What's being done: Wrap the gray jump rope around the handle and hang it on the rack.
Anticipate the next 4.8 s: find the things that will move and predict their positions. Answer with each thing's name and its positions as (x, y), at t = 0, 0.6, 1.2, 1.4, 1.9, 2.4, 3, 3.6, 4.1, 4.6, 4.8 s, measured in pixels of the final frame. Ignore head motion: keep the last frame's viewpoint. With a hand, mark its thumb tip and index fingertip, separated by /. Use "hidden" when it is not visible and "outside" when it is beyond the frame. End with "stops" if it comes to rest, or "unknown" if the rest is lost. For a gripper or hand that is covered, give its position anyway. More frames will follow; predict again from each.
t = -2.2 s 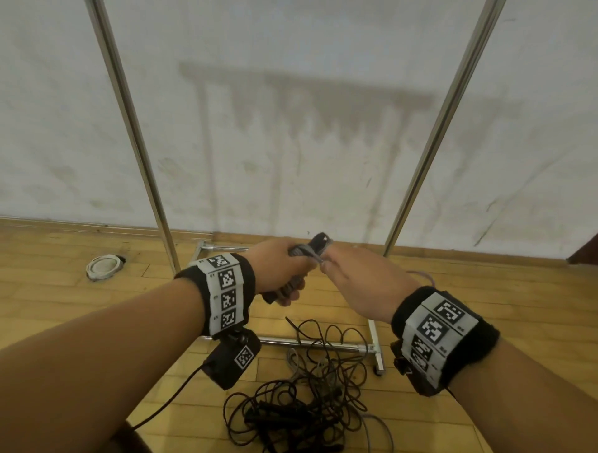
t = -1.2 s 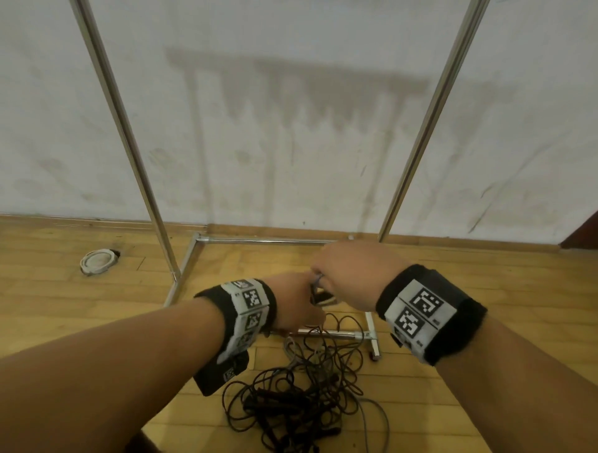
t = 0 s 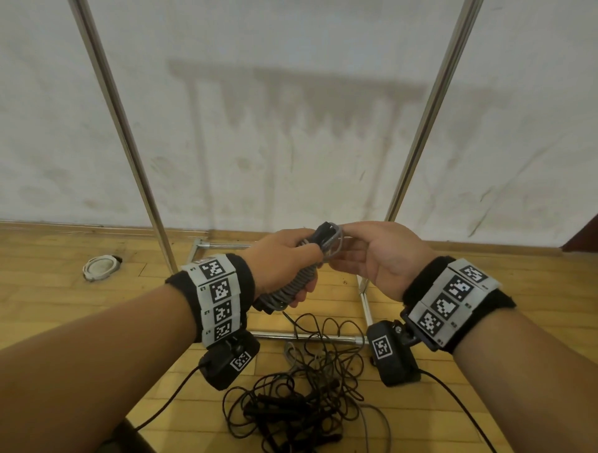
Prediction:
gray jump rope: (301, 268) (295, 257) (293, 269) (285, 280) (327, 267) (298, 278) (299, 284) (307, 268) stops
left hand: (320, 251)/(322, 258) (313, 233)/(318, 237) (314, 249)/(314, 255) (317, 256)/(316, 262) (331, 271)/(320, 273) (333, 256)/(326, 252) (337, 263)/(322, 249) (322, 236)/(320, 237) (316, 228)/(316, 237) (311, 225)/(312, 231) (315, 226)/(312, 232)
right hand: (337, 231)/(327, 237) (332, 229)/(314, 221) (328, 231)/(317, 209) (316, 242)/(306, 233) (344, 211)/(341, 221) (362, 199)/(354, 207) (320, 226)/(326, 225) (324, 218)/(331, 219) (320, 214)/(325, 220) (323, 231)/(306, 213) (324, 227)/(307, 213)

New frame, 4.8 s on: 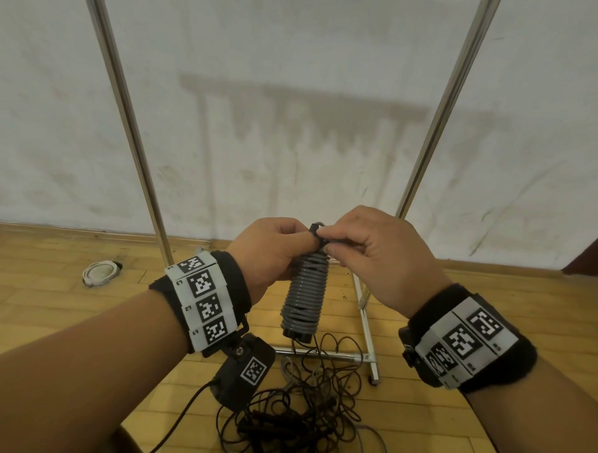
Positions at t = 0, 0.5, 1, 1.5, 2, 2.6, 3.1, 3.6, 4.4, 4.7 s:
gray jump rope: (306, 288) (317, 288) (330, 290) (343, 299) (309, 254) (301, 220) (316, 216) (312, 227) (312, 238) (314, 228)
left hand: (319, 243)/(316, 249) (310, 244)/(316, 252) (318, 256)/(325, 257) (326, 253)/(329, 260) (295, 229)/(300, 244) (290, 216)/(292, 222) (301, 214)/(302, 221) (300, 222)/(301, 226) (292, 236)/(296, 239) (304, 226)/(312, 230)
right hand: (328, 245)/(312, 230) (326, 243)/(318, 236) (337, 245)/(326, 235) (349, 248)/(336, 233) (292, 256)/(305, 209) (296, 243)/(300, 195) (309, 232)/(321, 191) (306, 240)/(316, 196) (302, 250)/(308, 246) (303, 237)/(314, 235)

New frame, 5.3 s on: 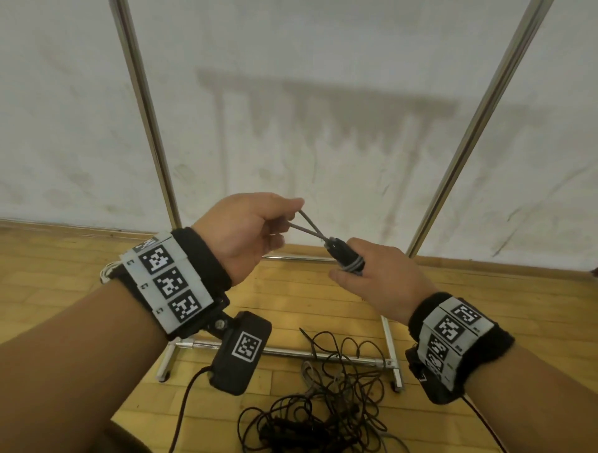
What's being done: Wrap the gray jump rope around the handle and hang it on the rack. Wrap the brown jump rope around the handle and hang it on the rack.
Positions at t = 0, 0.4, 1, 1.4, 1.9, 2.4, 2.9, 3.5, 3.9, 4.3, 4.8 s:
gray jump rope: (347, 258) (320, 298) (347, 287) (429, 138) (486, 2) (484, 9) (490, 26) (497, 40) stops
brown jump rope: (329, 420) (329, 420) (329, 420) (329, 420) (329, 420) (329, 420) (329, 420) (329, 420) (329, 420) (329, 420) outside
left hand: (299, 205)/(295, 212) (319, 224)/(323, 227) (369, 194)/(365, 193) outside outside outside outside (365, 298)/(359, 301) (310, 421)/(302, 418) outside outside
right hand: (328, 270)/(345, 268) (311, 281)/(312, 267) (379, 192)/(370, 191) outside outside outside outside (431, 204)/(426, 220) (352, 339)/(352, 348) (325, 415)/(329, 426) (344, 442)/(345, 450)

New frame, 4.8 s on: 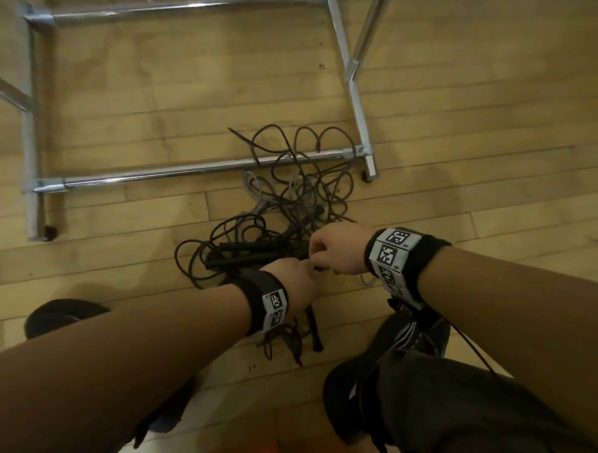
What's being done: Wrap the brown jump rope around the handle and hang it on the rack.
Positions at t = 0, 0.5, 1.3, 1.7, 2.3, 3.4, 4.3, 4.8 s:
brown jump rope: (301, 290) (313, 299) hidden hidden hidden outside hidden outside
left hand: (304, 296)/(307, 291) (307, 290)/(322, 294) unknown
right hand: (309, 253)/(310, 258) (306, 249)/(300, 252) unknown

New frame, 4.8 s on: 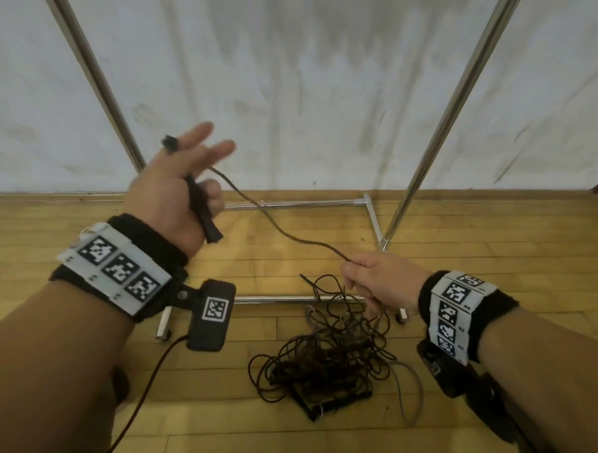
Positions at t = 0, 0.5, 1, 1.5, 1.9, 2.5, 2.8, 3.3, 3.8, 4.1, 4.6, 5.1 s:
brown jump rope: (280, 234) (314, 237) (308, 213) (334, 176) (336, 240) (315, 238) (303, 216) (337, 212) (328, 243) (333, 263) (304, 224) (330, 265)
left hand: (209, 149)/(209, 133) (311, 230)/(318, 233) (236, 159)/(241, 176) (266, 187)/(272, 177) (271, 174)/(282, 153) (285, 175)/(287, 186) (236, 165)/(237, 173) (284, 183)/(291, 162) (301, 204)/(305, 162) (327, 215)/(322, 222) (181, 131)/(185, 137) (327, 221)/(328, 217)
right hand: (343, 266)/(348, 289) (331, 242)/(333, 259) (374, 264)/(391, 289) (398, 136)/(394, 180) (354, 216)/(365, 243) (346, 246)/(348, 263) (382, 260)/(382, 275) (382, 164)/(371, 179) (352, 200)/(350, 218) (334, 219)/(336, 230) (392, 267)/(398, 285) (348, 208)/(338, 229)

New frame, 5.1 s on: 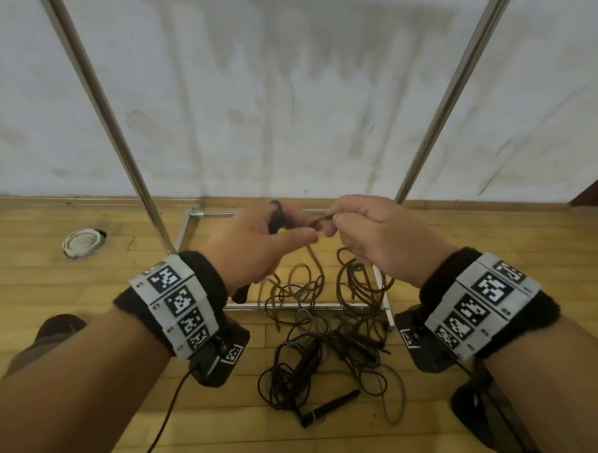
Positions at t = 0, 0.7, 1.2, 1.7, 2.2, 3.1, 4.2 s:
brown jump rope: (318, 271) (284, 224) (324, 268) (276, 234) (320, 269) (274, 224) (268, 243)
left hand: (315, 229)/(316, 225) (200, 163)/(204, 170) (324, 224)/(322, 236) (205, 143)/(212, 172) (284, 212)/(286, 190) (156, 133)/(166, 148) (212, 143)/(221, 164)
right hand: (335, 216)/(325, 237) (370, 255)/(377, 276) (337, 217)/(332, 241) (364, 257)/(368, 273) (342, 232)/(340, 257) (379, 287)/(387, 303) (356, 259)/(361, 272)

